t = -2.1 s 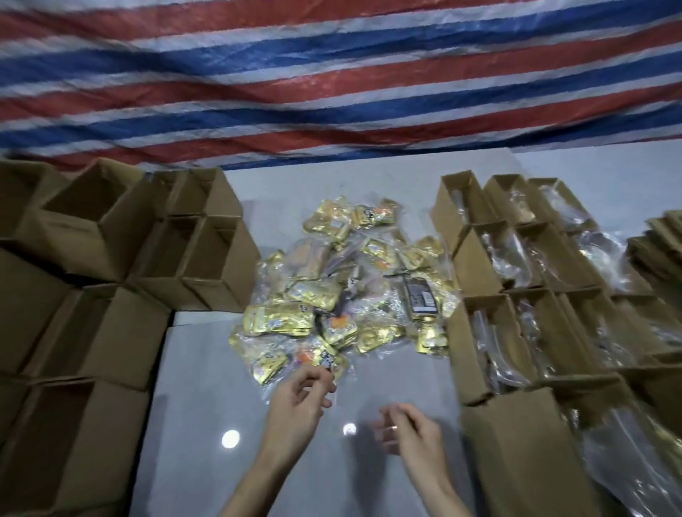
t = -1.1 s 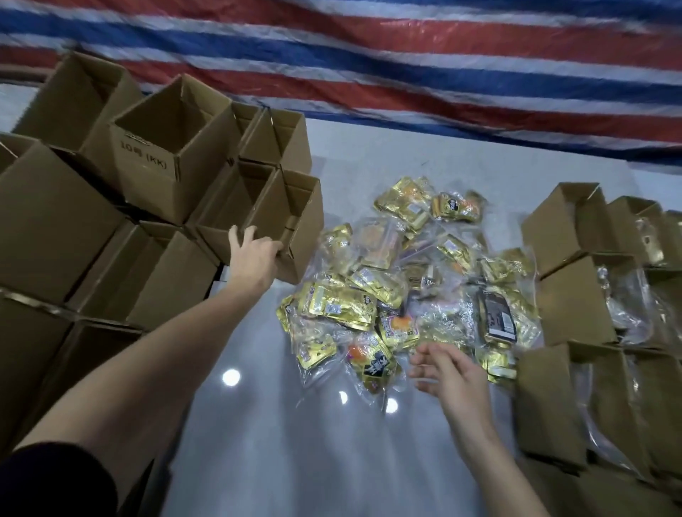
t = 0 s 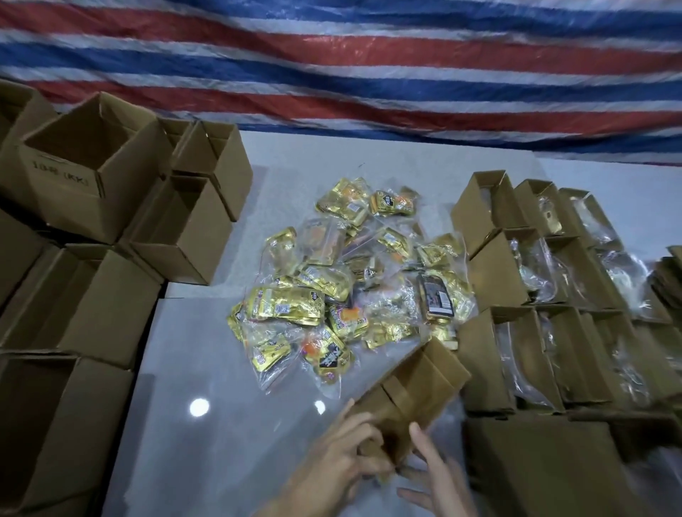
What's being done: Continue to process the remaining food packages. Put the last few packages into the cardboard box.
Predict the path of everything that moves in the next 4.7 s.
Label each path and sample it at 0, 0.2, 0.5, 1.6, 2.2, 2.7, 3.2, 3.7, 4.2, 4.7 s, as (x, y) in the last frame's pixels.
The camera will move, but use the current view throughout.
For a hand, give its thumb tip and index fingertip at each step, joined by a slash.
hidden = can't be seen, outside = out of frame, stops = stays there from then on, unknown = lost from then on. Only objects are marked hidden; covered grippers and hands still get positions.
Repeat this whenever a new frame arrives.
small open cardboard box: (376, 373) (417, 422) (431, 421) (420, 385) (402, 406) (387, 430) (383, 427) (383, 437) (383, 423) (387, 430)
clear zip bag of small gold snack packets: (439, 252) (439, 252) (439, 252) (441, 251) (432, 268) (403, 432) (413, 439) (400, 445) (419, 433) (406, 436)

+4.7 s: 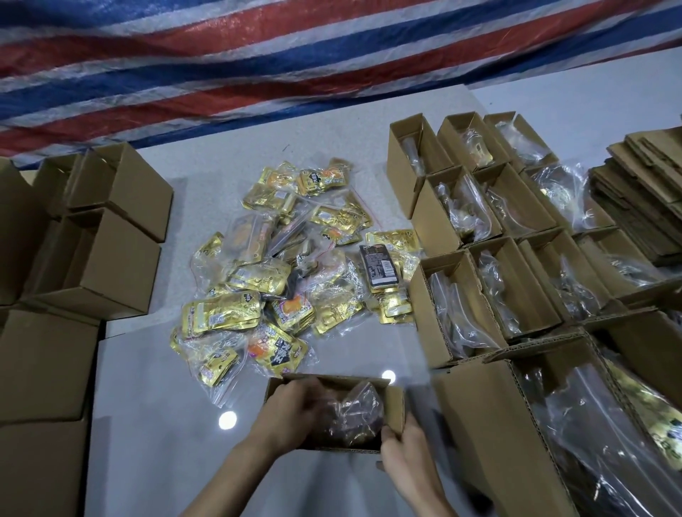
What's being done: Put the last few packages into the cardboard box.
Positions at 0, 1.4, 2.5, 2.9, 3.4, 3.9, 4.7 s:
small open cardboard box: (335, 413) (333, 422) (329, 425) (319, 449) (327, 449) (332, 453) (318, 443)
clear zip bag of small gold snack packets: (350, 415) (326, 429) (326, 429) (326, 429) hidden hidden hidden
clear zip bag with dark-labelled packets: (379, 267) (379, 267) (310, 332) (346, 424) (317, 438) (329, 436) (346, 437)
left hand: (324, 403)/(328, 407) (325, 300)/(334, 301) (232, 332)/(270, 346) (276, 415)/(269, 442) (268, 390)/(277, 409) (289, 422)/(295, 443) (309, 416)/(292, 411)
right hand: (383, 431)/(382, 413) (368, 419)/(387, 431) (381, 444)/(376, 443) (375, 458)/(364, 449) (372, 461)/(375, 450) (375, 462)/(377, 447) (356, 443)/(372, 432)

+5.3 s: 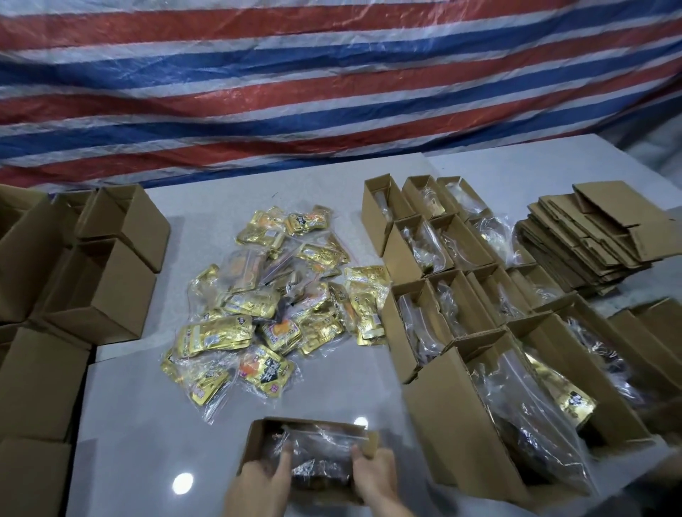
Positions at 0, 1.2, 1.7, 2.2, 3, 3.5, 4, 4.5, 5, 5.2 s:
small open cardboard box: (309, 458) (406, 267) (448, 286) (443, 296) (443, 298) (450, 294) stops
clear zip bag with dark-labelled packets: (318, 453) (418, 275) (465, 291) (457, 296) (455, 297) stops
open cardboard box with printed label: (23, 250) (23, 250) (23, 250) (23, 250) (23, 250) (23, 250) (23, 250) (23, 250) outside outside
left hand: (291, 437)/(287, 471) (379, 275)/(391, 271) (425, 286)/(437, 282) (429, 294)/(426, 288) (443, 270)/(419, 281) (392, 304)/(381, 314) (123, 457)/(119, 508) outside outside outside
right hand: (356, 444)/(357, 453) (344, 451)/(337, 474) (365, 471)/(366, 489) (364, 470)/(362, 486) (365, 460)/(360, 473) (350, 437)/(342, 449) (257, 403)/(244, 413) (176, 371)/(160, 386) (210, 319)/(192, 328) (253, 327)/(237, 336)

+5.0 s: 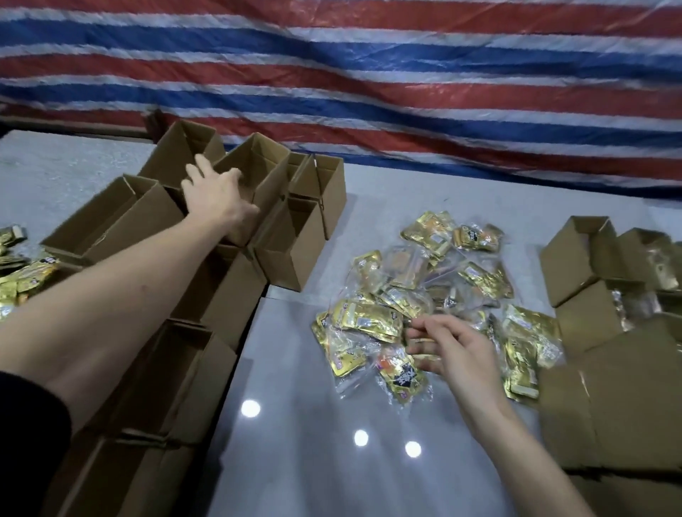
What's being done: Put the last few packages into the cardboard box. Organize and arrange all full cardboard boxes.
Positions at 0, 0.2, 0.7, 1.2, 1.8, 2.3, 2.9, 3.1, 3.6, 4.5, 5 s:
open cardboard box with printed label: (252, 183) (246, 186) (295, 226) (376, 295) (482, 483) (509, 478) (518, 452) (526, 453) (511, 461) outside outside
clear zip bag of long gold and orange packets: (519, 368) (519, 368) (519, 368) (519, 368) (519, 368) (519, 368) (514, 362) (510, 364) (500, 355) (522, 404) outside
right hand: (425, 324)/(410, 327) (458, 349)/(446, 352) (481, 354)/(470, 357) (518, 391)/(512, 376) (519, 507)/(516, 482) outside/(535, 512) (523, 473)/(521, 464) (521, 474)/(522, 469) (517, 490)/(517, 481) (504, 502)/(525, 461) outside

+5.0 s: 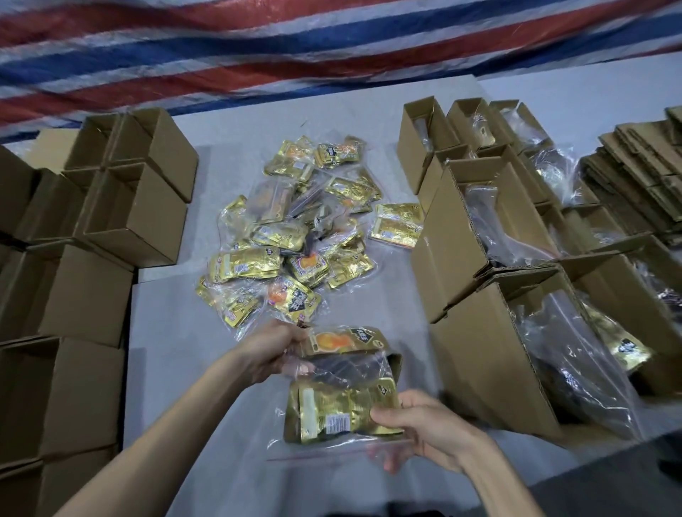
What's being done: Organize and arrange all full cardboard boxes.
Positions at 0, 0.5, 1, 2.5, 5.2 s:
open cardboard box with printed label: (346, 373) (346, 373) (346, 349) (366, 290) hidden
clear zip bag of long gold and orange packets: (341, 392) (337, 400) (348, 352) (368, 321) hidden
left hand: (303, 341)/(308, 349) (307, 346)/(315, 359) (310, 299)/(303, 347) (356, 313)/(344, 297) unknown
right hand: (365, 430)/(369, 427) (354, 439)/(362, 429) (378, 367)/(367, 382) (380, 370)/(385, 354) unknown

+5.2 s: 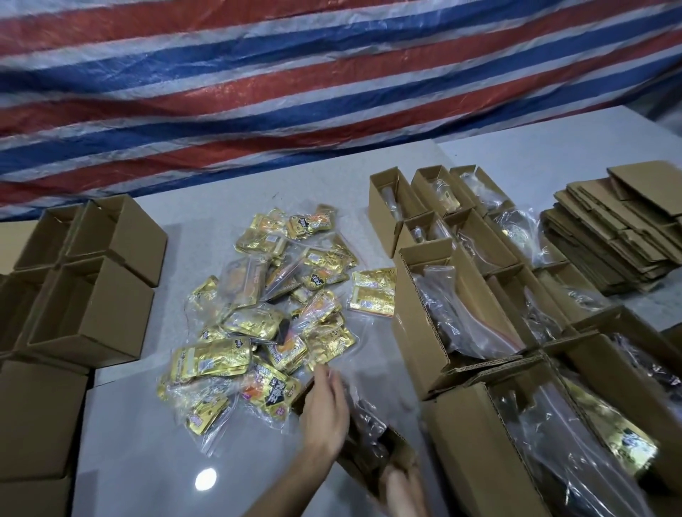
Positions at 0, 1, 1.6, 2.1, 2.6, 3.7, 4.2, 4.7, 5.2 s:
open cardboard box with printed label: hidden hidden hidden (329, 306) (356, 236) (383, 259) (391, 267) stops
clear zip bag of long gold and orange packets: hidden hidden hidden (335, 308) (364, 245) (387, 264) (398, 272) stops
clear zip bag of flat gold packets: (373, 291) (373, 291) (373, 291) (373, 291) (385, 300) hidden hidden (305, 393) (305, 393)

